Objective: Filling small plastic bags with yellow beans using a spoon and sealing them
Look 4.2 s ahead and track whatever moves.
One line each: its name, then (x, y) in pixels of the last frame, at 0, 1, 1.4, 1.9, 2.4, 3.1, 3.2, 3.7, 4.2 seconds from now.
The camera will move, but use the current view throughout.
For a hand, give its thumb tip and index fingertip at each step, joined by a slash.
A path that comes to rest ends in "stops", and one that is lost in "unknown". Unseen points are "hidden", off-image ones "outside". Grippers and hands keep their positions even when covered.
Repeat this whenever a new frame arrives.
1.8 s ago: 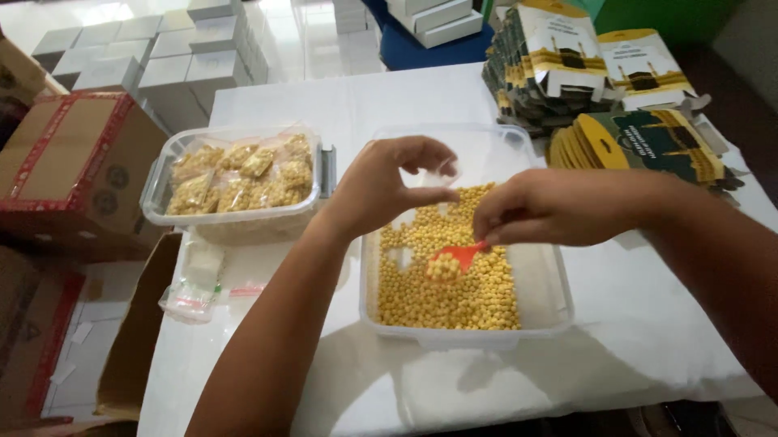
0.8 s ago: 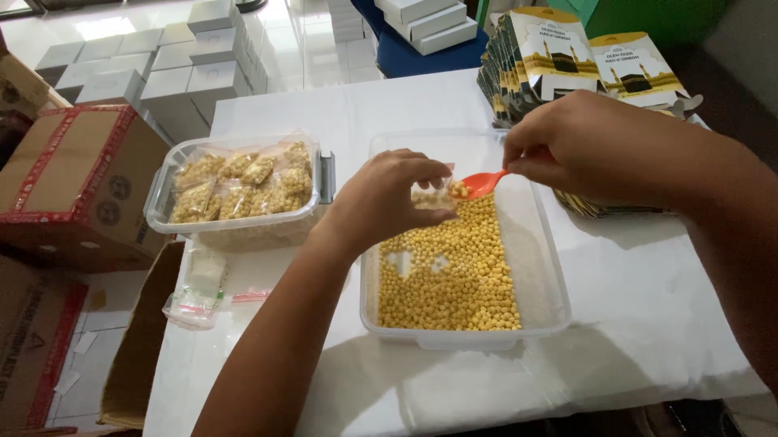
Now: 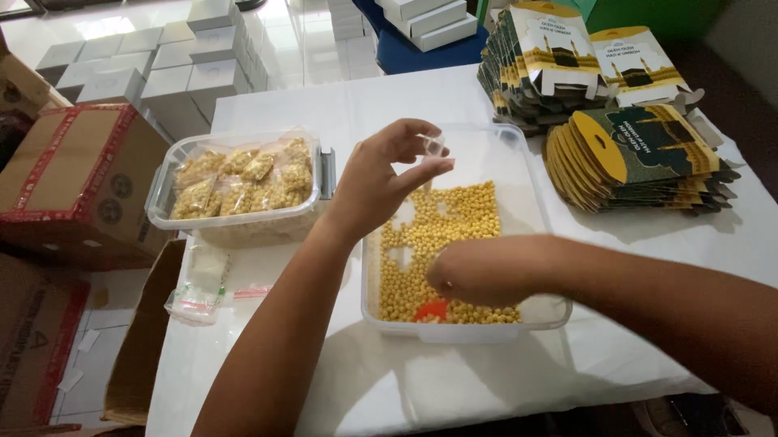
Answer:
red plastic spoon: (438, 305) (453, 301) (483, 248) (503, 172) (496, 165) (433, 305) (434, 296) (502, 206) (496, 158)
small clear zip bag: (427, 164) (435, 180) (430, 186) (433, 191) (434, 190) (435, 170) (432, 168) (426, 184) (434, 186)
left hand: (454, 167)/(439, 134) (452, 191)/(446, 161) (457, 211)/(451, 173) (454, 212)/(448, 181) (455, 212)/(453, 178) (454, 171)/(440, 141) (454, 169)/(440, 142) (452, 199)/(448, 169) (453, 209)/(446, 175)
right hand: (451, 290)/(463, 296) (465, 287)/(465, 299) (497, 241)/(505, 253) (517, 173)/(517, 173) (503, 162)/(522, 165) (447, 288)/(441, 300) (447, 280)/(443, 292) (524, 202)/(518, 209) (517, 150)/(520, 162)

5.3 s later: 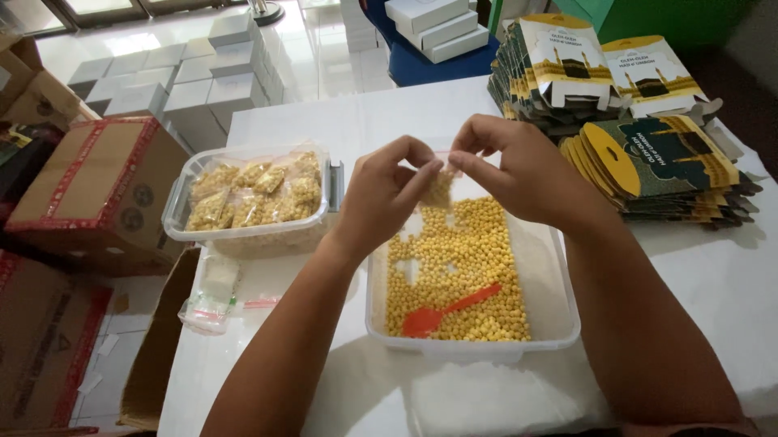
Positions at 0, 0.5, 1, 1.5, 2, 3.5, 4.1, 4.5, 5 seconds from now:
small clear zip bag: (438, 183) (441, 174) (445, 183) (434, 174) (235, 185) hidden hidden hidden hidden
small clear zip bag: hidden hidden hidden hidden hidden (222, 288) (422, 160) (429, 175) (429, 185)
left hand: (445, 165)/(437, 163) (424, 149)/(429, 156) (434, 161)/(433, 166) (436, 166)/(425, 152) (247, 187)/(237, 153) (261, 277)/(198, 298) (420, 136)/(404, 161) (439, 168)/(424, 173) (427, 173)/(406, 203)
right hand: (451, 157)/(454, 164) (451, 145)/(452, 152) (447, 162)/(447, 162) (448, 150)/(453, 147) (436, 170)/(446, 178) (431, 189)/(443, 190) (438, 168)/(438, 173) (433, 177)/(431, 172) (435, 179)/(437, 186)

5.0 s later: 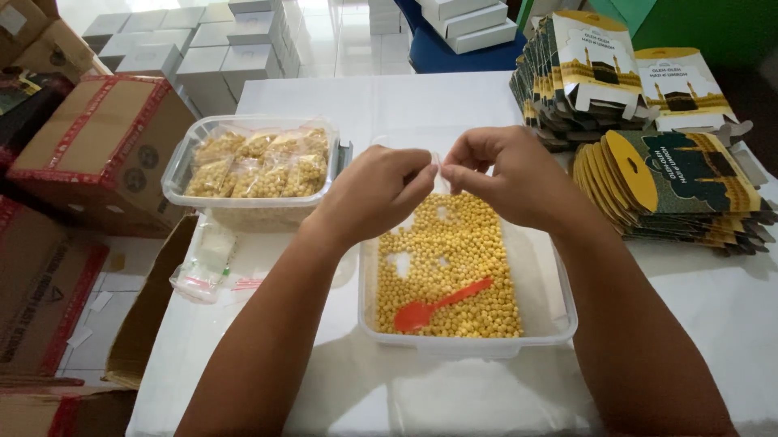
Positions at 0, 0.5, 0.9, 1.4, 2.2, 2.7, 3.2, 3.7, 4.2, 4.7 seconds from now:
red plastic spoon: (440, 305) (440, 305) (440, 305) (440, 305) (440, 305) (440, 305) (440, 305) (439, 319) (430, 322) (455, 280)
small clear zip bag: (438, 178) (442, 184) (437, 180) (444, 182) (447, 171) (449, 167) (436, 167) (432, 170) (432, 171) (429, 196)
left hand: (437, 165)/(412, 194) (453, 157)/(442, 188) (443, 159)/(438, 177) (440, 170)/(435, 176) (465, 184)/(460, 146) (461, 186)/(462, 148) (454, 188)/(445, 145) (452, 188)/(444, 148) (455, 192)/(446, 150) (450, 217)/(448, 184)
right hand: (444, 173)/(446, 179) (434, 184)/(434, 189) (437, 169)/(440, 179) (450, 174)/(461, 184) (441, 159)/(460, 176) (444, 163)/(466, 182) (478, 153)/(475, 168) (453, 310)/(462, 304) (440, 316)/(447, 316) (469, 267)/(473, 271)

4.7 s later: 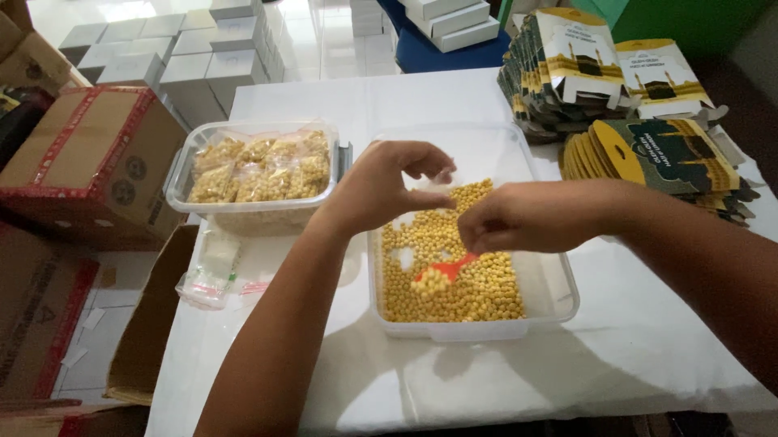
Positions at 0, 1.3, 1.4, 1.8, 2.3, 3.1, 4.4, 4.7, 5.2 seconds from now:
red plastic spoon: (462, 262) (511, 174) (520, 180) (461, 301) (475, 263) (516, 171) (440, 271) (452, 312) (484, 255)
small clear zip bag: (433, 185) (438, 196) (439, 183) (447, 176) (443, 187) (443, 199) (435, 162) (434, 166) (443, 182)
left hand: (454, 203)/(449, 172) (456, 209)/(451, 194) (459, 198)/(444, 183) (467, 183)/(455, 154) (464, 205)/(454, 174) (464, 221)/(454, 193) (455, 158)/(442, 134) (455, 161)/(445, 138) (465, 200)/(457, 169)
right hand: (474, 251)/(477, 255) (520, 174)/(539, 182) (550, 183)/(558, 195) (475, 287)/(480, 294) (492, 250)/(488, 262) (534, 165)/(535, 178) (455, 271)/(459, 273) (466, 304)/(469, 308) (507, 250)/(504, 259)

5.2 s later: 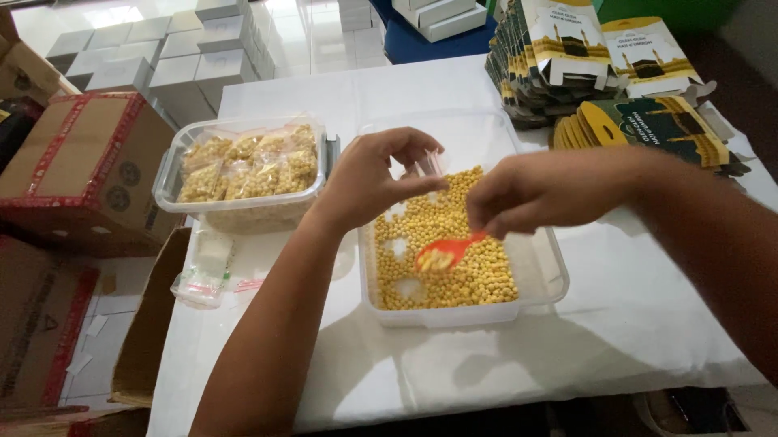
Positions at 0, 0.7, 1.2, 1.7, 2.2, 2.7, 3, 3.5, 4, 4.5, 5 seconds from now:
red plastic spoon: (468, 242) (494, 149) (478, 189) (433, 249) stops
small clear zip bag: (425, 171) (430, 180) (420, 169) (413, 162) (424, 158) (431, 157) (437, 165) (429, 163) (437, 168) (394, 128) hidden
left hand: (448, 188)/(439, 158) (451, 199)/(440, 162) (441, 171)/(425, 148) (440, 165)/(409, 141) (423, 131)/(413, 132) (421, 135)/(421, 138) (425, 143)/(426, 148) (419, 138)/(419, 148) (427, 148)/(424, 153) (415, 158)/(391, 72) (274, 108)/(254, 75)
right hand: (493, 236)/(490, 245) (507, 137)/(512, 155) (493, 182)/(508, 193) (435, 180)/(439, 174) (430, 144)/(436, 145) (435, 133)/(438, 140) (428, 142)/(436, 147) (434, 136)/(445, 144) (432, 148)/(440, 151) (430, 129)/(433, 127) (420, 152)/(428, 158)

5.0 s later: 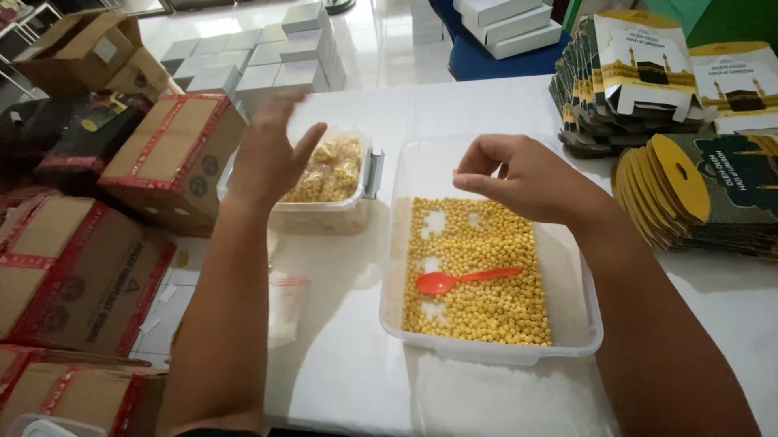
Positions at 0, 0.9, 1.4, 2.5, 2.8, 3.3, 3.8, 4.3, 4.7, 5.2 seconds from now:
small clear zip bag: hidden (268, 326) (236, 319) (435, 192) (461, 185) (463, 184) (464, 185) (457, 173) stops
left hand: (323, 126)/(309, 95) (275, 353)/(278, 339) (240, 308)/(237, 316) (436, 179)/(420, 181) (467, 176)/(436, 190) (474, 164)/(453, 189) (473, 163)/(450, 185) (460, 148)/(458, 167) (454, 146)/(451, 166) (464, 151)/(455, 168)
right hand: (455, 180)/(463, 186) (463, 190)/(478, 200) (459, 189)/(473, 198) (463, 187)/(473, 183) (457, 178)/(477, 182) (465, 172)/(464, 186) (458, 174)/(462, 189) (460, 165)/(466, 160) (462, 174)/(457, 178) (458, 170)/(459, 170)

